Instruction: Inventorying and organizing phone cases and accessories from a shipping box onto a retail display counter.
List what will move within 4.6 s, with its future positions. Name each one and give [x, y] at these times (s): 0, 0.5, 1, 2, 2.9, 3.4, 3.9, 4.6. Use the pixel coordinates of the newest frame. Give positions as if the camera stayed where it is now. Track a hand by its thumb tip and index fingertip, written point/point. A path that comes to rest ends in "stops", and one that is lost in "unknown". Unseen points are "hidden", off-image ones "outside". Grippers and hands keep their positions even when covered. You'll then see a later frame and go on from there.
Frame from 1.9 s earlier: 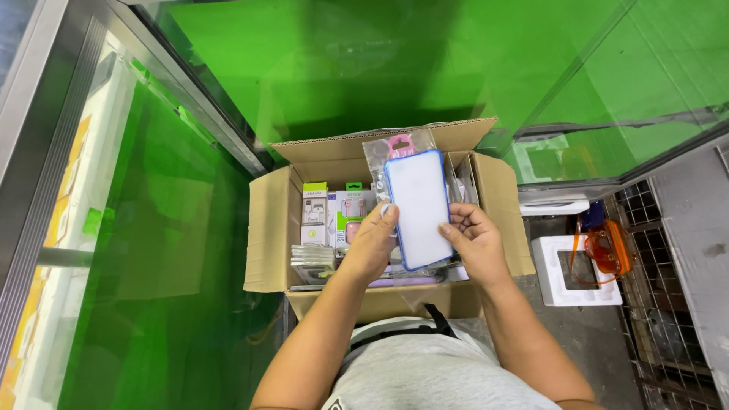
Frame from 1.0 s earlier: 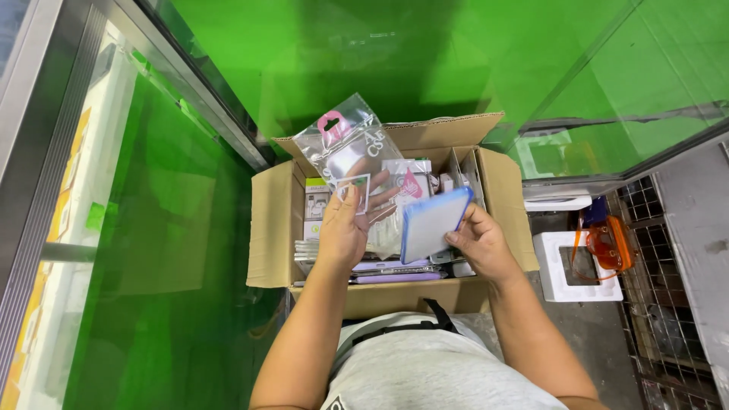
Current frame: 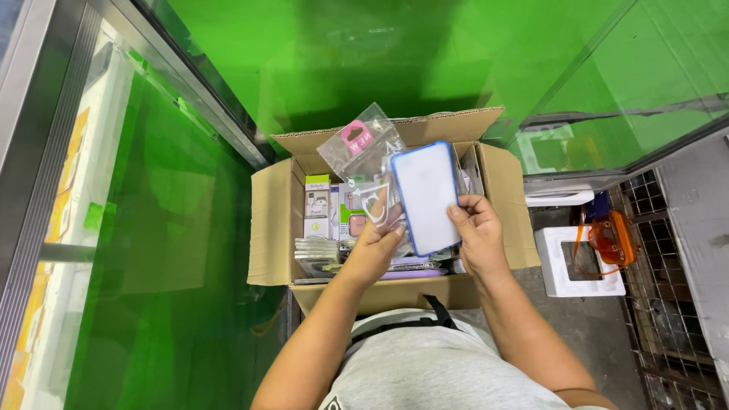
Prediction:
blue patterned phone case: [427, 198] [434, 192] [400, 190] [384, 211] outside hidden hidden hidden
clear plastic sleeve with pink tab: [370, 173] [372, 183] [371, 167] [362, 162] outside hidden hidden hidden
clear phone case with white insert: [413, 187] [413, 187] [413, 187] [413, 187] [413, 187] [413, 187] [423, 200] [438, 175]
clear plastic sleeve with white header: [410, 179] [410, 179] [410, 179] [410, 179] [410, 179] [410, 179] [421, 192] [437, 167]
left hand: [404, 233]/[391, 184] [401, 238]/[384, 183] [404, 250]/[411, 202] [385, 211]/[351, 164] outside outside [412, 226]/[408, 207] [432, 214]/[418, 186]
right hand: [452, 208]/[454, 203] [458, 204]/[462, 200] [405, 233]/[411, 219] [422, 234]/[421, 214] outside outside [425, 222]/[441, 203] [437, 215]/[433, 202]

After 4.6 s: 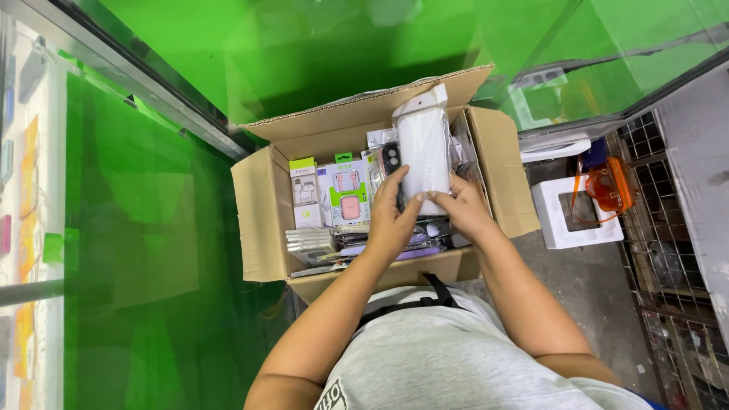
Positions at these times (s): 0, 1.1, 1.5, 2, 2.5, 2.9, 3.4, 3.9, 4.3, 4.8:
clear phone case with white insert: [425, 157] [390, 174] [396, 178] [336, 151] [345, 161] [355, 160] [362, 177] [382, 188] [445, 179] [388, 197]
clear plastic sleeve with white header: [424, 148] [386, 165] [395, 170] [331, 141] [338, 152] [347, 148] [349, 168] [314, 166] [267, 166] [335, 168]
left hand: [423, 197]/[405, 168] [386, 190]/[406, 175] [386, 192]/[408, 178] [344, 177]/[353, 155] [352, 186]/[366, 163] [359, 188]/[376, 165] [296, 163]/[317, 136] [263, 160]/[281, 133] [239, 169]/[248, 141] [321, 176]/[330, 149]
right hand: [429, 196]/[423, 182] [434, 215]/[439, 187] [438, 216]/[439, 196] [438, 212]/[437, 211] [423, 207]/[420, 193] [415, 203]/[411, 184] [417, 206]/[419, 187] [425, 201]/[424, 184] [474, 180]/[480, 152] [424, 205]/[415, 194]

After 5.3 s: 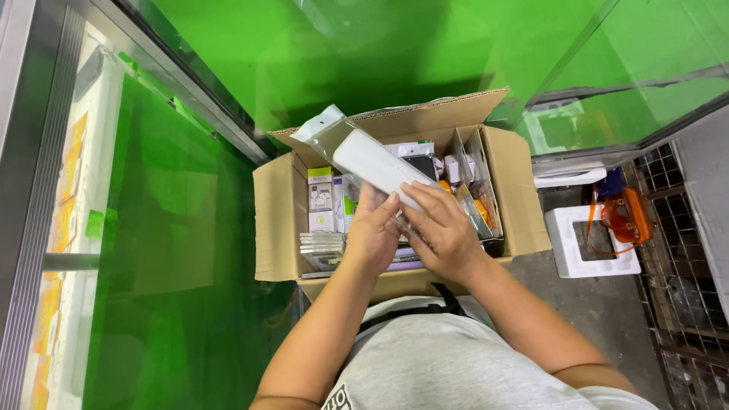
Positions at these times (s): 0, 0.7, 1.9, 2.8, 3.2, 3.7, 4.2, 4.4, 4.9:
clear phone case with white insert: [385, 167] [411, 173] [421, 172] [414, 195] [463, 152] [406, 181] [388, 158] outside outside
clear plastic sleeve with white header: [353, 150] [369, 168] [439, 148] [424, 167] [385, 168] [396, 169] [371, 145] outside outside
left hand: [393, 196]/[379, 164] [401, 218]/[395, 168] [418, 233]/[415, 205] [419, 228]/[384, 174] [405, 229]/[375, 176] [419, 241]/[388, 182] [369, 217]/[322, 136] [288, 109]/outside outside
right hand: [409, 225]/[407, 200] [445, 205]/[442, 184] [458, 185]/[449, 185] [437, 215]/[435, 199] [480, 183]/[484, 164] [427, 209]/[435, 184] [402, 171]/[398, 138] [335, 37]/outside outside

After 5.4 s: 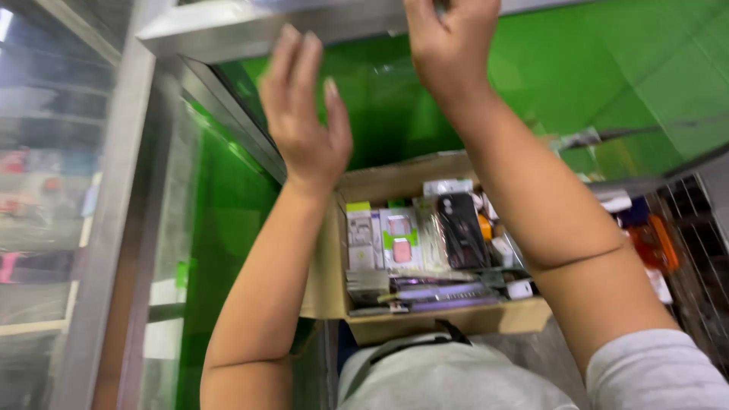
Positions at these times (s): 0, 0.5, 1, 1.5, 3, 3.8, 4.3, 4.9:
black Spider-Man phone case: [462, 230] [460, 228] [459, 220] [479, 182] [434, 172] [443, 206] [522, 199] [464, 197]
clear plastic sleeve with white header: [457, 222] [456, 220] [455, 212] [475, 171] [422, 155] [396, 173] [362, 198] hidden
left hand: [329, 85]/[316, 46] [455, 260]/[444, 242] [457, 250]/[444, 232] [494, 240]/[478, 208] [440, 213]/[437, 191] [336, 175]/[345, 159] [342, 203]/[347, 197] [432, 219]/[415, 205]
right hand: [417, 16]/[421, 30] [460, 254]/[483, 224] [458, 253]/[480, 226] [494, 222]/[476, 213] [481, 230]/[482, 218] [500, 233]/[491, 220] [552, 214]/[551, 206] [497, 215]/[495, 210]

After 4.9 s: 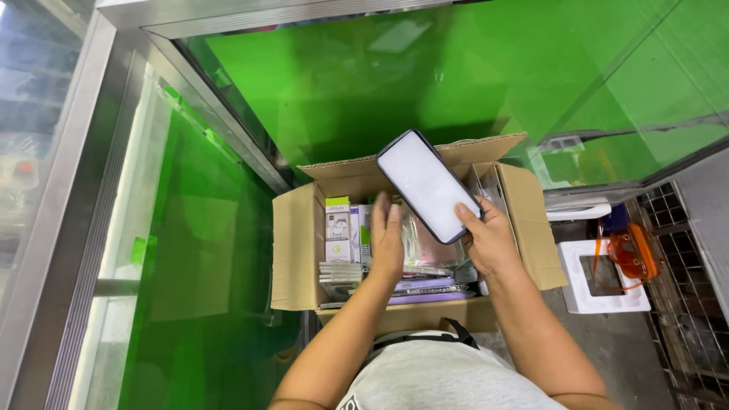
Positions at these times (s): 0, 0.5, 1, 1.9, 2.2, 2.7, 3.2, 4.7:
black Spider-Man phone case: [429, 187] [409, 193] [436, 183] [533, 193] [488, 208] [452, 200] [452, 199] [429, 205]
clear plastic sleeve with white header: hidden hidden hidden [424, 228] [427, 192] [438, 181] [442, 175] [412, 178]
left hand: [401, 210]/[386, 196] [414, 217]/[412, 202] [427, 221]/[418, 199] [422, 224]/[418, 215] [418, 206]/[415, 196] [434, 269]/[444, 236] [427, 238]/[428, 231] [421, 256]/[423, 206]
right hand: [462, 206]/[460, 201] [424, 225]/[433, 193] [448, 210]/[435, 203] [542, 206]/[553, 186] [505, 217]/[496, 210] [468, 215]/[464, 213] [468, 231]/[464, 215] [440, 224]/[454, 185]

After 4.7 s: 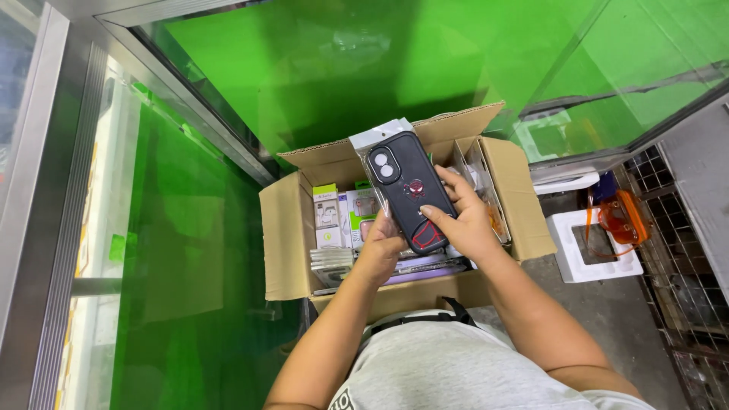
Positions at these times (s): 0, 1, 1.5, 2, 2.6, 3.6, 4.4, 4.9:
black Spider-Man phone case: [412, 191] outside outside hidden hidden hidden hidden hidden
clear plastic sleeve with white header: [393, 165] outside outside hidden hidden hidden hidden hidden
pink phone case in green-topped packet: [417, 206] [417, 206] [417, 206] [417, 206] [414, 197] [414, 179] [355, 158] [354, 160]
left hand: [409, 243]/[407, 192] outside outside [245, 52]/[220, 22] [403, 243]/[399, 228] [411, 212]/[410, 200] [379, 202]/[372, 182] [382, 203]/[373, 184]
right hand: [425, 210]/[436, 168] outside outside [367, 7]/[358, 18] [408, 239]/[414, 200] [443, 205]/[445, 170] [415, 206]/[417, 197] [426, 200]/[426, 200]

